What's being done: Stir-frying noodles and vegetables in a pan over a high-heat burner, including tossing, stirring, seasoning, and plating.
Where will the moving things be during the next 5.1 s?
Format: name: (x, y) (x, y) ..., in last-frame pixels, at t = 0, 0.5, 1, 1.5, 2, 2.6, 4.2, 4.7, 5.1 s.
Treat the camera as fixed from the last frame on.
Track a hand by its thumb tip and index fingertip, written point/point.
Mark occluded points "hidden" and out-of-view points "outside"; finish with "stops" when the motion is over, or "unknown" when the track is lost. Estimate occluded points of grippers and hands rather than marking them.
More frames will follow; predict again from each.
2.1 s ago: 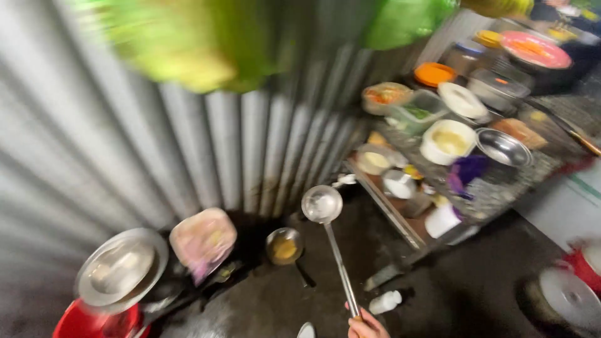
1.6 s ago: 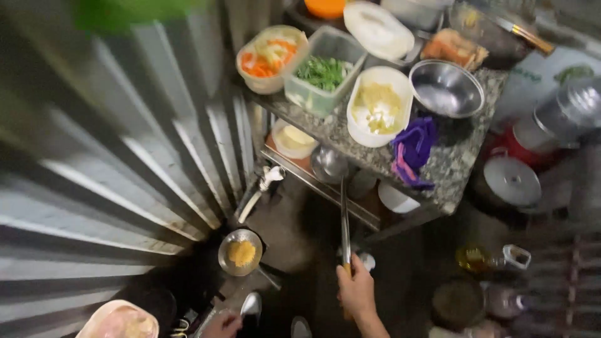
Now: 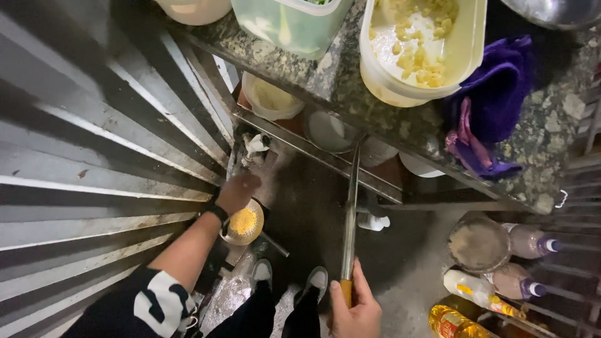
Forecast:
long-handled steel ladle: (351, 207) (331, 186) (295, 164) (298, 156) (302, 156) (296, 165) (295, 174) outside outside
left hand: (257, 182)/(259, 186) (251, 116)/(251, 108) (239, 96)/(242, 96) (233, 94)/(240, 97) (255, 105)/(245, 107) (236, 167)/(235, 166) unknown
right hand: (335, 283)/(356, 258) (334, 263)/(333, 238) (294, 219)/(302, 196) (298, 215)/(298, 214) (303, 215)/(306, 193) (311, 228)/(312, 230) (340, 248)/(335, 226) unknown

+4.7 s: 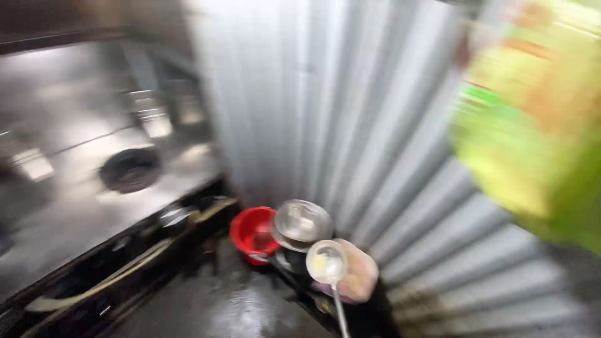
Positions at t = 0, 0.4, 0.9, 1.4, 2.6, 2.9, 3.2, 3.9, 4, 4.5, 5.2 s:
long-handled steel ladle: outside (66, 241) outside outside outside outside (1, 228) outside outside outside outside

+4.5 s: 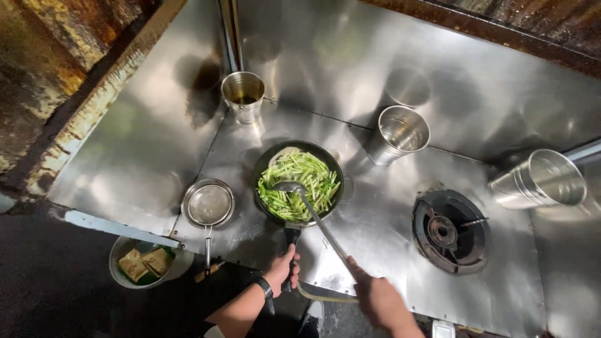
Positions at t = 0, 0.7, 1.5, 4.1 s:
long-handled steel ladle: (322, 227) (356, 219) hidden (322, 228)
left hand: (294, 244)/(299, 260) (316, 257)/(315, 257) (326, 218)/(328, 218) (291, 244)/(293, 263)
right hand: (360, 285)/(349, 256) (379, 297)/(384, 267) unknown

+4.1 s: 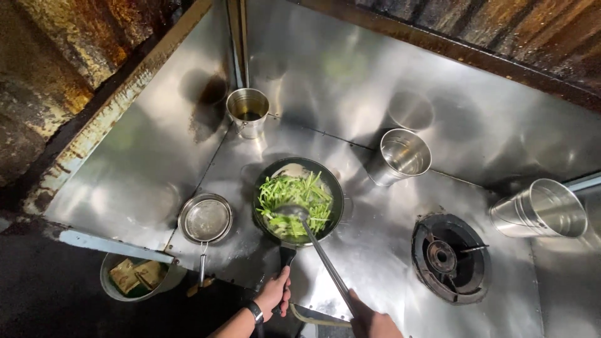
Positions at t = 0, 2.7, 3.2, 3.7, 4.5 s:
long-handled steel ladle: (319, 251) hidden (326, 241) (335, 257) (328, 269)
left hand: (287, 265)/(288, 285) (266, 265)/(264, 260) (284, 267)/(283, 286) (285, 270)/(285, 289) (283, 270)/(279, 288)

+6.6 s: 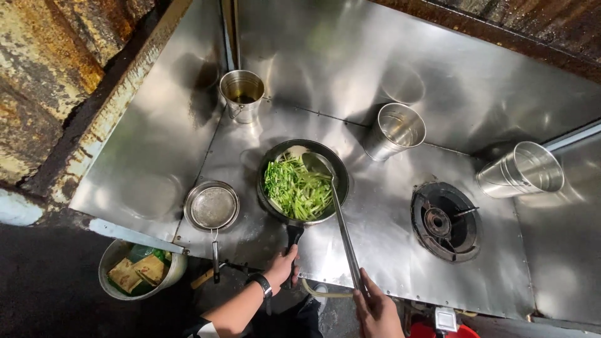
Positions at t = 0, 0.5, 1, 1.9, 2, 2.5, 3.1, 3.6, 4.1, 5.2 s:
long-handled steel ladle: (341, 221) (324, 230) (312, 203) (324, 221) (329, 229) (350, 240) (344, 222) (342, 215) (354, 267) (331, 209)
black frying pan of green vegetables: (303, 181) (304, 183) (304, 183) (304, 183) (304, 183) (303, 193) (303, 183) (304, 182) (300, 203) (304, 183)
left hand: (296, 244)/(298, 260) (296, 244)/(297, 260) (296, 245)/(297, 260) (296, 244)/(296, 258) (298, 242)/(299, 259) (299, 263)/(300, 275) (299, 245)/(297, 260) (298, 246)/(298, 262) (302, 260)/(302, 281) (297, 246)/(298, 257)
right hand: (356, 290)/(362, 269) (348, 287)/(346, 262) (334, 257)/(332, 232) (350, 276)/(348, 253) (363, 287)/(359, 263) (390, 292)/(383, 270) (363, 286)/(364, 261) (355, 262)/(355, 239) (417, 326)/(404, 303) (354, 264)/(353, 243)

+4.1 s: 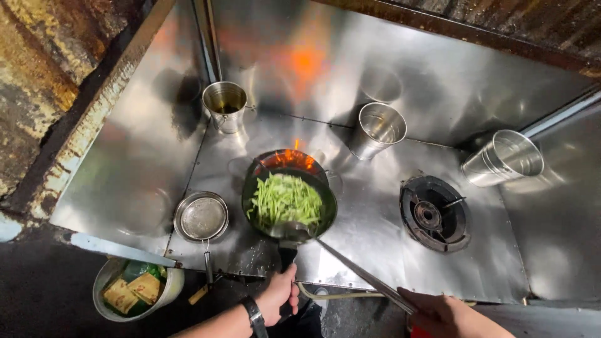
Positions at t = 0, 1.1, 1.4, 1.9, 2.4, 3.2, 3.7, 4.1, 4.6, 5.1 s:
long-handled steel ladle: (343, 260) (317, 207) (307, 192) (349, 252) (339, 240) (344, 204) (361, 194) (359, 191) (337, 201) (347, 236)
black frying pan of green vegetables: (288, 204) (291, 184) (292, 185) (286, 201) (292, 193) (294, 182) (294, 182) (294, 182) (298, 178) (292, 197)
left hand: (294, 260)/(295, 280) (288, 246)/(290, 257) (288, 246)/(290, 257) (288, 259)/(285, 267) (287, 263)/(281, 266) (314, 259)/(317, 257) (317, 260)/(320, 253) (297, 202)/(298, 192) (294, 246)/(301, 259) (302, 252)/(306, 272)
right hand: (406, 310)/(393, 290) (343, 258)/(342, 238) (327, 248)/(327, 227) (408, 302)/(394, 281) (383, 291)/(390, 294) (365, 260)/(368, 241) (394, 253)/(390, 234) (392, 245)/(388, 225) (370, 249)/(365, 231) (400, 280)/(390, 261)

